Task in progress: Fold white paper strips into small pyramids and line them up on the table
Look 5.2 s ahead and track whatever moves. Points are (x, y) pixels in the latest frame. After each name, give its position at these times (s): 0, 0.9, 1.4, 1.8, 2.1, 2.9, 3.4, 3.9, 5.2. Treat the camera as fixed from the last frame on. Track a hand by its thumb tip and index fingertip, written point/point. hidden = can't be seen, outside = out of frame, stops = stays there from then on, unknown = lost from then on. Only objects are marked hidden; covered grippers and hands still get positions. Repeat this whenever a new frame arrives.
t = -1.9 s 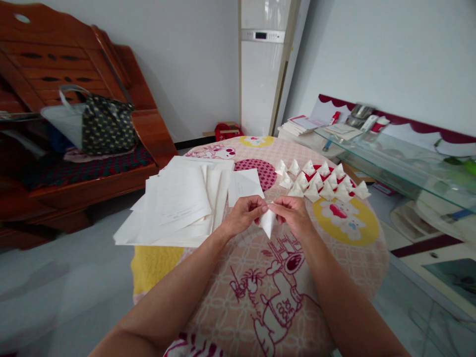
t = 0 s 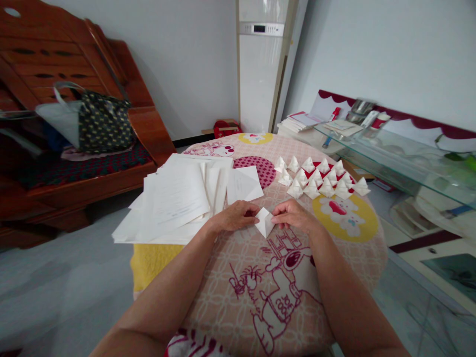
left hand: (259, 223)/(261, 223) (259, 223)/(258, 218) (259, 223)/(258, 217) (260, 222)/(258, 217) (260, 222)/(258, 218) (258, 220)/(267, 218) (258, 223)/(270, 224) stops

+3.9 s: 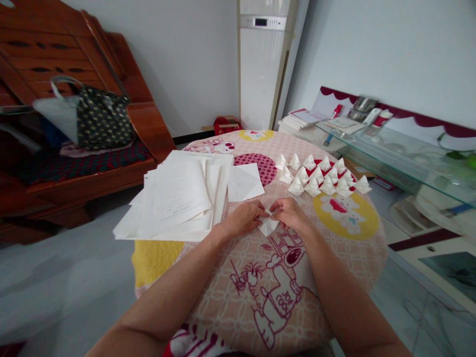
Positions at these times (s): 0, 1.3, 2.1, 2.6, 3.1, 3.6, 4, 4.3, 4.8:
left hand: (258, 221)/(272, 220) (261, 224)/(269, 219) (260, 223)/(268, 219) (260, 223)/(268, 221) (257, 217)/(263, 215) (252, 218)/(260, 213) (256, 223)/(260, 213) (253, 222)/(261, 213) (256, 217)/(264, 212)
right hand: (271, 217)/(270, 213) (276, 218)/(278, 217) (283, 222)/(279, 219) (270, 215)/(267, 215) (266, 216)/(266, 214) stops

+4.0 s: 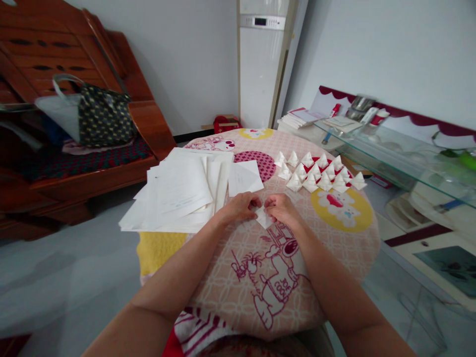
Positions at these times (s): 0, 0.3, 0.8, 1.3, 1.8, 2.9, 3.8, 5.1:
small folded white paper: (263, 217) (263, 217) (263, 218) (263, 217) (263, 216) (266, 217) (266, 200) (270, 211)
left hand: (255, 217)/(259, 208) (253, 216)/(260, 208) (256, 212)/(263, 207) (256, 212)/(267, 208) (256, 213)/(266, 210) (258, 216)/(263, 207) (261, 196)/(257, 199) (260, 218)/(269, 218)
right hand: (266, 210)/(265, 209) (264, 210)/(264, 209) (265, 212)/(264, 209) (265, 221)/(264, 211) (266, 229)/(261, 210) (270, 213)/(272, 212) (266, 203)/(268, 202) (276, 207)/(271, 211)

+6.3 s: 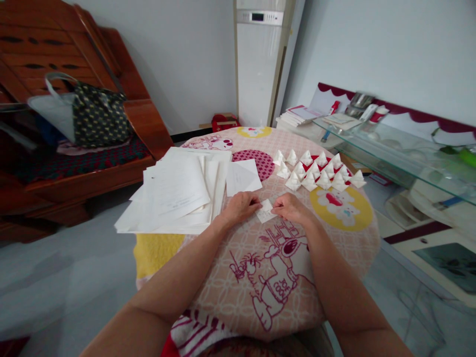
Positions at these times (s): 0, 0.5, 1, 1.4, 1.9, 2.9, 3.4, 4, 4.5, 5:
left hand: (258, 205)/(257, 209) (258, 204)/(256, 206) (258, 204)/(255, 207) (258, 204)/(255, 207) (256, 201)/(253, 207) (255, 203)/(252, 205) (258, 206)/(254, 207) (257, 206)/(252, 208) (265, 211)/(270, 215) (265, 213)/(267, 217)

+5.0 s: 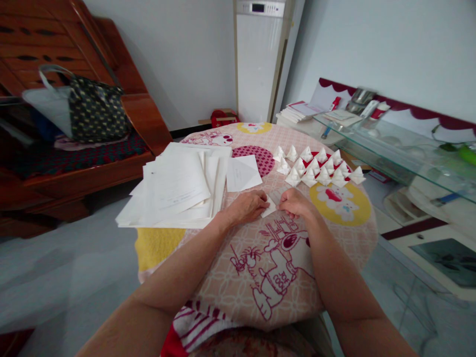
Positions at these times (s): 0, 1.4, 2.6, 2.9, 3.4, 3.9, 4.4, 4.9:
small folded white paper: (269, 206) (264, 206) (264, 206) (266, 208) (268, 206) (268, 193) (263, 201) (262, 205)
left hand: (265, 208)/(267, 212) (253, 203)/(264, 198) (264, 202)/(267, 193) (264, 204)/(265, 197) (267, 203)/(264, 202) (264, 196)/(260, 194) (254, 201)/(260, 202) (250, 210)/(256, 211)
right hand: (279, 208)/(283, 209) (272, 208)/(272, 206) (273, 201)/(275, 204) (272, 198)/(276, 201) (274, 188)/(275, 196) (269, 195)/(270, 198) (270, 203)/(267, 207) (273, 213)/(268, 217)

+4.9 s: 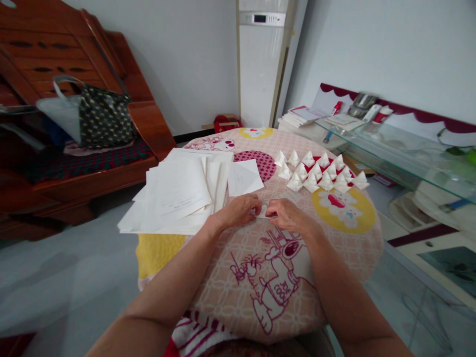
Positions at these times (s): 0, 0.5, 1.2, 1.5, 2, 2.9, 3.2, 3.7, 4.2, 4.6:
left hand: (252, 216)/(258, 217) (253, 216)/(255, 220) (256, 211)/(252, 216) (256, 212)/(252, 216) (256, 212)/(252, 215) (256, 212)/(253, 213) (258, 212)/(267, 216) stops

